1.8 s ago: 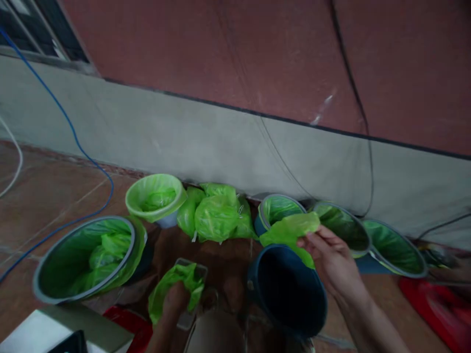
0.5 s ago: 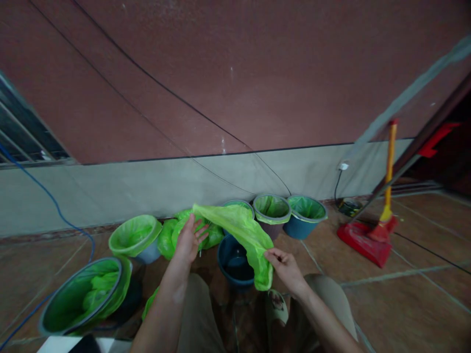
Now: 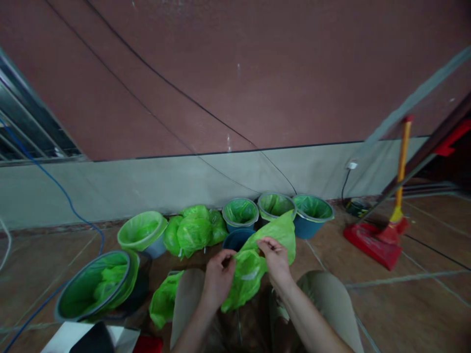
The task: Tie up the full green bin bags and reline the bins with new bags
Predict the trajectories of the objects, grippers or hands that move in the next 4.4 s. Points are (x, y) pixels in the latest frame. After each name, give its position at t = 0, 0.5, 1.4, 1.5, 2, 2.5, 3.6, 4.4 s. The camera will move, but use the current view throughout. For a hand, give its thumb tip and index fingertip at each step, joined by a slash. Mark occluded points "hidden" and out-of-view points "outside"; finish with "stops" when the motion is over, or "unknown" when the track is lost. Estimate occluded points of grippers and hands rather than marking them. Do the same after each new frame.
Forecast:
green plastic bin bag: (254, 260) (257, 267) (258, 278) (258, 276) (250, 264) (253, 241) (256, 224) (250, 224)
left hand: (236, 259)/(240, 258) (228, 245)/(231, 243) (220, 251)/(220, 250) (222, 246)/(220, 248) (234, 240)/(229, 243) (237, 239)/(233, 241) (199, 253)/(207, 239) (184, 229)/(186, 221)
right hand: (259, 239)/(260, 244) (257, 252)/(254, 246) (275, 259)/(276, 263) (274, 267)/(273, 270) (247, 240)/(240, 237) (267, 203)/(265, 207) (323, 208)/(327, 210) (319, 210)/(322, 212)

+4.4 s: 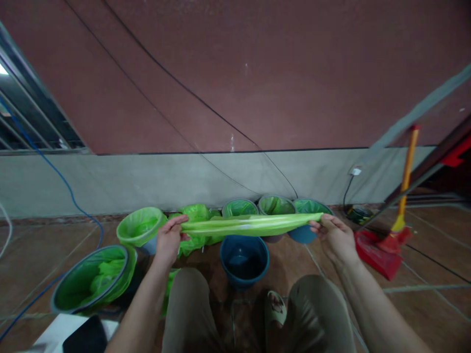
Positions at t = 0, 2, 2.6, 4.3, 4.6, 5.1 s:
green plastic bin bag: (250, 226) (205, 314) (213, 280) (203, 287) (202, 289) (200, 291)
left hand: (182, 228)/(185, 220) (162, 307)/(158, 299) (149, 269)/(138, 246) (201, 254)/(198, 240) (204, 259)/(199, 246) (202, 260)/(197, 249)

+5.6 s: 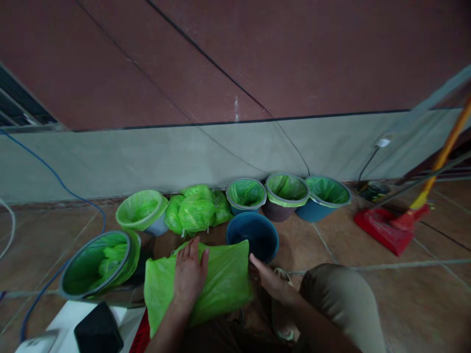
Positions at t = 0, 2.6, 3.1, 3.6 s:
green plastic bin bag: (205, 282) (249, 251) (254, 250) (255, 242)
left hand: (206, 252)/(200, 239) (239, 222)/(237, 218) (249, 222)/(250, 223) (233, 223)/(238, 224)

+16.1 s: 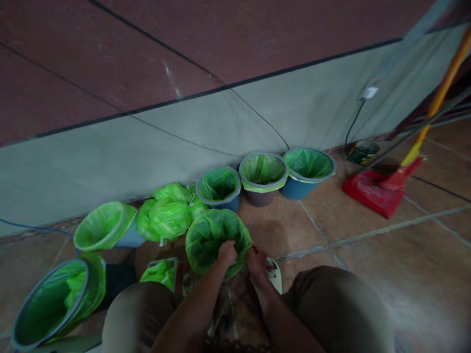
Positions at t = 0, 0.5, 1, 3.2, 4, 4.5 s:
left hand: (234, 249)/(236, 246) (229, 246)/(232, 249) (238, 266)/(240, 257) (237, 251)/(239, 249) (229, 218)/(229, 220) (229, 217)/(226, 220)

